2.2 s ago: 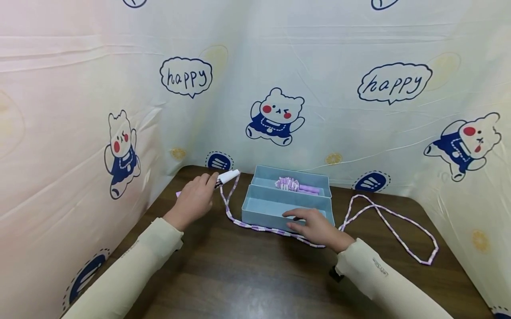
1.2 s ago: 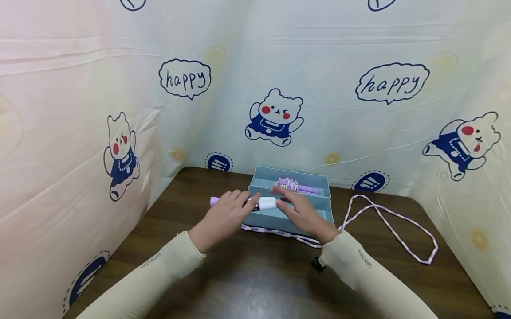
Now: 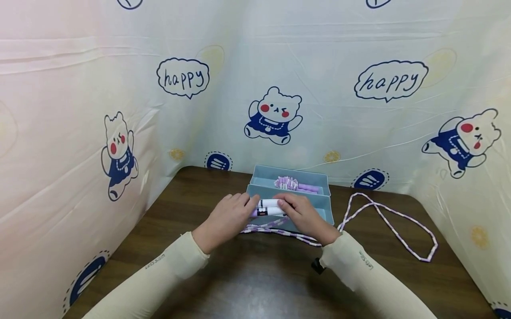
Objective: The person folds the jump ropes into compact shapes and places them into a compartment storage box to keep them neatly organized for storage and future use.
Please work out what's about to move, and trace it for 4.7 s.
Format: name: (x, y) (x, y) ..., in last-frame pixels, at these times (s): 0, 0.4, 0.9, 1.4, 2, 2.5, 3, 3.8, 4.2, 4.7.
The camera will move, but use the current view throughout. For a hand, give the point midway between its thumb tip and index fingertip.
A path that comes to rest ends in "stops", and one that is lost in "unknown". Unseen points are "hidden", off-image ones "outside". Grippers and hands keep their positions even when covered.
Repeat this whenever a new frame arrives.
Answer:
purple and white beaded jump rope: (271, 208) (270, 199) (261, 186) (253, 177) (251, 174) (256, 157) (260, 160) (274, 180) (274, 192) (277, 203)
left hand: (249, 210) (240, 199) (230, 190) (218, 179) (216, 178) (218, 162) (226, 164) (245, 182) (250, 192) (256, 201)
right hand: (267, 202) (282, 201) (301, 209) (309, 209) (310, 206) (297, 209) (292, 202) (284, 204) (277, 205) (270, 201)

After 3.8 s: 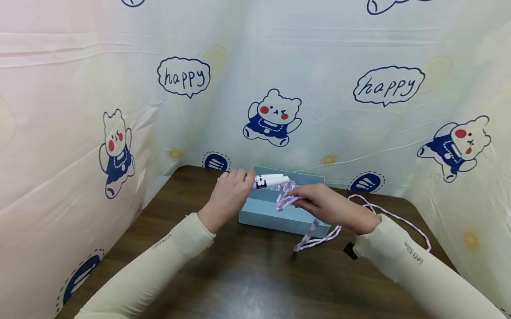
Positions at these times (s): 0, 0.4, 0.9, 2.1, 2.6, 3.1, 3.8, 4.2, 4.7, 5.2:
purple and white beaded jump rope: (274, 181) (274, 193) (276, 203) (285, 207) (283, 201) (279, 195) (279, 195) (273, 189) stops
left hand: (244, 182) (249, 192) (255, 201) (261, 198) (258, 192) (256, 188) (254, 189) (247, 184) (247, 182) (249, 186)
right hand: (283, 204) (276, 205) (269, 201) (267, 189) unknown

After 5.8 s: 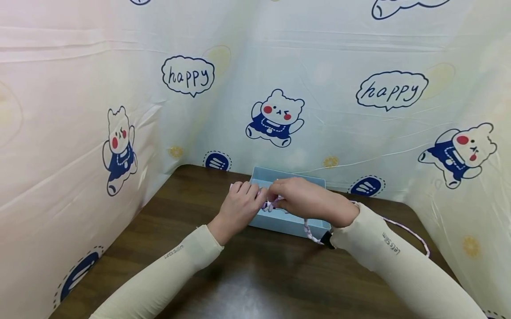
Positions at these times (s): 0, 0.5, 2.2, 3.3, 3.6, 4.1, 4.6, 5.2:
purple and white beaded jump rope: (271, 205) (277, 209) (282, 201) (259, 179) (262, 181) (265, 185) (269, 193) (277, 206)
left hand: (254, 195) (255, 199) (261, 194) (237, 172) (240, 175) (241, 179) (246, 186) (253, 198)
right hand: (262, 206) (264, 203) (266, 204) (261, 233) (261, 240) (275, 226) (279, 217) (277, 196)

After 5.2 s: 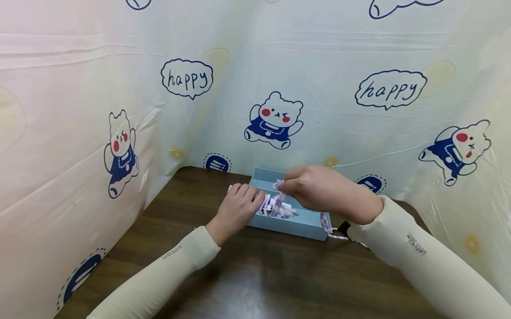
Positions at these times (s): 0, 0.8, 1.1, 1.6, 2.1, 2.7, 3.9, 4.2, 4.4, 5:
purple and white beaded jump rope: (275, 206) (280, 211) (283, 210) (287, 201) (284, 192) (267, 178) (262, 182) (268, 188) (268, 189) (269, 195)
left hand: (252, 199) (259, 202) (262, 201) (265, 194) (263, 186) (243, 173) (239, 179) (244, 184) (243, 185) (245, 190)
right hand: (274, 196) (275, 182) (275, 182) (276, 184) (276, 198) (267, 217) (280, 217) (282, 200) (286, 187) (292, 169)

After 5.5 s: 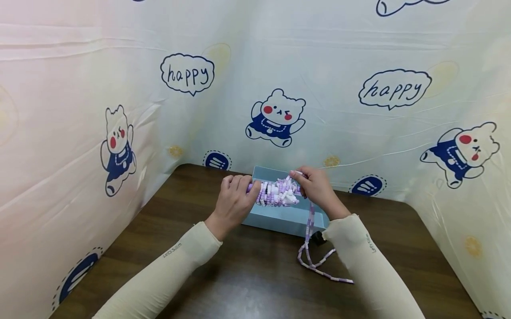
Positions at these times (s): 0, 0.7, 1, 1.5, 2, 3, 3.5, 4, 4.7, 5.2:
purple and white beaded jump rope: (275, 193) (280, 196) (277, 190) (269, 180) (267, 177) (268, 180) (268, 181) (270, 182) (276, 191) (279, 199)
left hand: (250, 187) (256, 189) (252, 183) (245, 175) (240, 174) (241, 175) (242, 175) (243, 177) (250, 185) (254, 192)
right hand: (283, 177) (265, 187) (272, 201) (272, 205) (261, 214) (262, 232) (278, 228) (280, 213) (283, 201) (282, 185)

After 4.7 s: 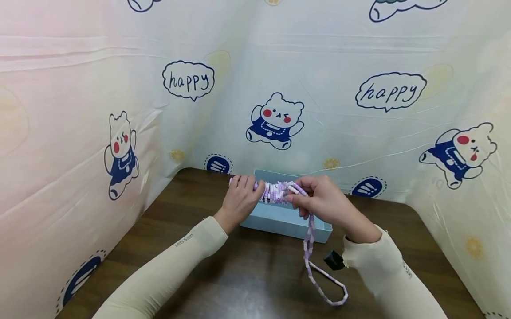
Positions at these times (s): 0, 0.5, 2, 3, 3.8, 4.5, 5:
purple and white beaded jump rope: (275, 192) (279, 199) (291, 220) (285, 194) (280, 183) stops
left hand: (251, 187) (254, 193) (270, 207) (263, 187) (258, 176) (255, 174) (253, 175)
right hand: (282, 201) (281, 185) (284, 180) (276, 201) (264, 207) (263, 219) (262, 229)

